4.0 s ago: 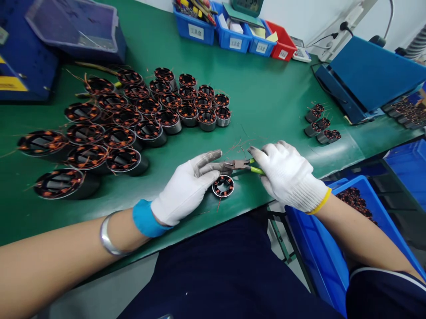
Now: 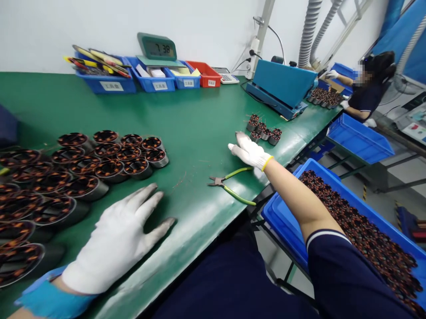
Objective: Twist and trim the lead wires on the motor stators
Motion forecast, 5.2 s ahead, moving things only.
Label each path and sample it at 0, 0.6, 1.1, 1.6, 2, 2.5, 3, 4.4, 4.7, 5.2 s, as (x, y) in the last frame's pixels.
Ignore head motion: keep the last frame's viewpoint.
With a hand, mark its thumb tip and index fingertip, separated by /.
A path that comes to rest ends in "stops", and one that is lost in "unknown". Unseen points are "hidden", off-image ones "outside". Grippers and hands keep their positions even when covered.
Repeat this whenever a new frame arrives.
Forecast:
copper-wound motor stator: (138, 168) (138, 168) (138, 168) (141, 169) (168, 232) (169, 226) (164, 225) (163, 229) (166, 231) (169, 231)
left hand: (172, 221)/(168, 194) (170, 216)/(163, 192) (116, 197)/(101, 184) (151, 178)/(144, 176) (182, 240)/(153, 209) (179, 230)/(152, 192) (170, 232)/(153, 190) (172, 231)/(177, 220) (170, 232)/(174, 227) (171, 229)/(176, 229)
right hand: (230, 148)/(237, 135) (225, 143)/(235, 133) (199, 198)/(196, 166) (221, 175)/(224, 151) (170, 233)/(176, 216) (175, 207)/(177, 202) (169, 209)/(170, 193) (190, 221)/(192, 214) (199, 222)/(197, 215) (199, 222)/(181, 193)

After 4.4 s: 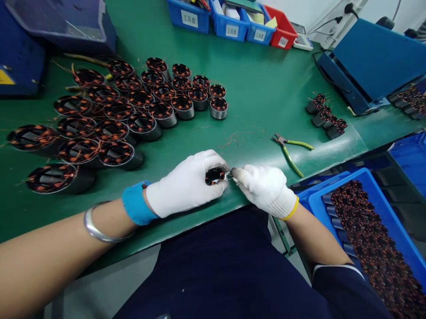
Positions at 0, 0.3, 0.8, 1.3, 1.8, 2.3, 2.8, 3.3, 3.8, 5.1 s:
copper-wound motor stator: (216, 176) (217, 179) (218, 181) (218, 179) (227, 187) (230, 194) (232, 201) (233, 190) (228, 208) (204, 164)
left hand: (224, 181)/(227, 174) (220, 182)/(224, 179) (221, 180)/(224, 181) (221, 185)/(223, 175) (232, 190)/(231, 181) (221, 184)/(223, 194) (229, 202)/(225, 191) (232, 205)/(231, 189) (232, 207)/(228, 207) (207, 171)/(210, 163)
right hand: (236, 180)/(235, 174) (245, 184)/(241, 178) (253, 184)/(239, 151) (222, 187)/(228, 188) (241, 195)/(239, 196) (250, 203)/(249, 206) (251, 205)/(251, 210) (247, 198)/(246, 204) (244, 204)/(243, 208) unknown

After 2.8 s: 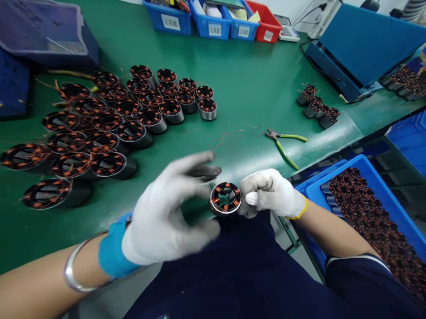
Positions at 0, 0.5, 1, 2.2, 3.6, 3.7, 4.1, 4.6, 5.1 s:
green-handled cutting pliers: (281, 141) (281, 141) (281, 141) hidden (231, 172) (242, 164) (268, 153) stops
copper-wound motor stator: (225, 198) (226, 188) (223, 206) (198, 166) (194, 167) (191, 170) (212, 178) (229, 169) (235, 161)
left hand: (221, 200)/(218, 190) (225, 203)/(223, 187) (227, 205)/(224, 206) (201, 173)/(204, 165) (208, 171)/(200, 156) (206, 179)/(192, 157) (217, 181)/(219, 161) (221, 190)/(204, 199) (204, 159)/(200, 172)

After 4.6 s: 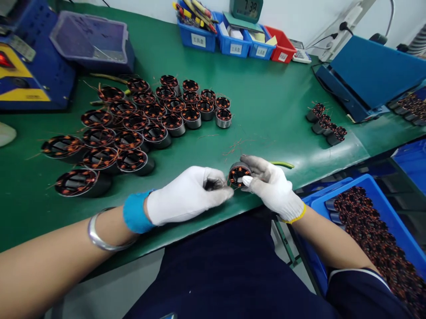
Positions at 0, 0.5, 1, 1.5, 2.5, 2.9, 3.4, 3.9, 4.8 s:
green-handled cutting pliers: (277, 165) (277, 165) (277, 165) (277, 165) (277, 165) (277, 165) (277, 165) (267, 170) (237, 166)
copper-wound motor stator: (240, 176) (245, 170) (243, 174) (238, 173) (220, 188) stops
left hand: (232, 196)/(214, 203) (220, 165)/(214, 177) (189, 141)/(190, 161) (206, 149)/(200, 153) (216, 153)/(213, 158) (221, 161)/(215, 149) (219, 168)/(205, 143) (223, 176)/(216, 156) (218, 174)/(215, 156)
right hand: (239, 180)/(239, 158) (245, 172)/(248, 155) (242, 178)/(247, 159) (236, 176)/(245, 165) (211, 203)/(223, 182) (210, 204)/(222, 183) (222, 208)/(235, 165) (280, 188)/(283, 170) (259, 171)/(242, 151)

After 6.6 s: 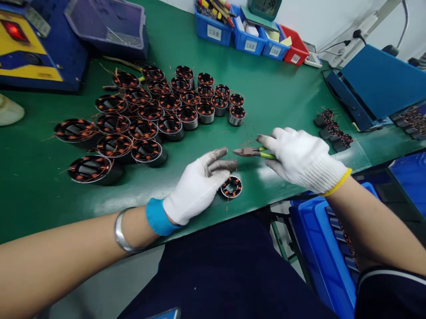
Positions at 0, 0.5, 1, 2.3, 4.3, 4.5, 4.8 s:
green-handled cutting pliers: (257, 153) (280, 168) stops
copper-wound motor stator: (231, 187) (223, 186) (325, 145) (241, 187) (326, 137) stops
copper-wound motor stator: (148, 152) (148, 152) (148, 152) (148, 152) hidden (217, 181) (228, 173)
left hand: (233, 169)/(226, 149) (212, 140)/(206, 127) (176, 174)/(170, 158) (253, 187)/(254, 179) unknown
right hand: (265, 162)/(263, 146) (232, 204)/(230, 190) (318, 145)/(322, 144) (252, 202)/(254, 206) (241, 202)/(237, 182) (230, 180)/(231, 164) (247, 169)/(246, 171)

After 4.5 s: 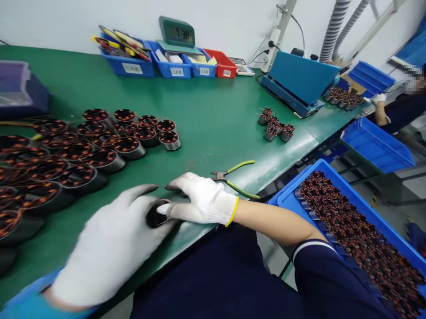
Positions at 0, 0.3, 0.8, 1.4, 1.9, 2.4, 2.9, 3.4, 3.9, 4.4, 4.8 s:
copper-wound motor stator: (160, 214) (171, 202) (166, 204) (168, 204) (168, 203) (169, 203) (167, 201) (168, 202) (172, 208) (178, 211) (177, 200)
right hand: (164, 210)/(169, 191) (189, 190)/(191, 191) (174, 210)/(174, 193) (201, 166)/(206, 170) (185, 186)/(186, 160) (181, 188)/(163, 175) (188, 194)/(190, 197) (189, 196)/(194, 195) (195, 205)/(199, 203) (202, 206)/(208, 208) (207, 191)/(207, 183)

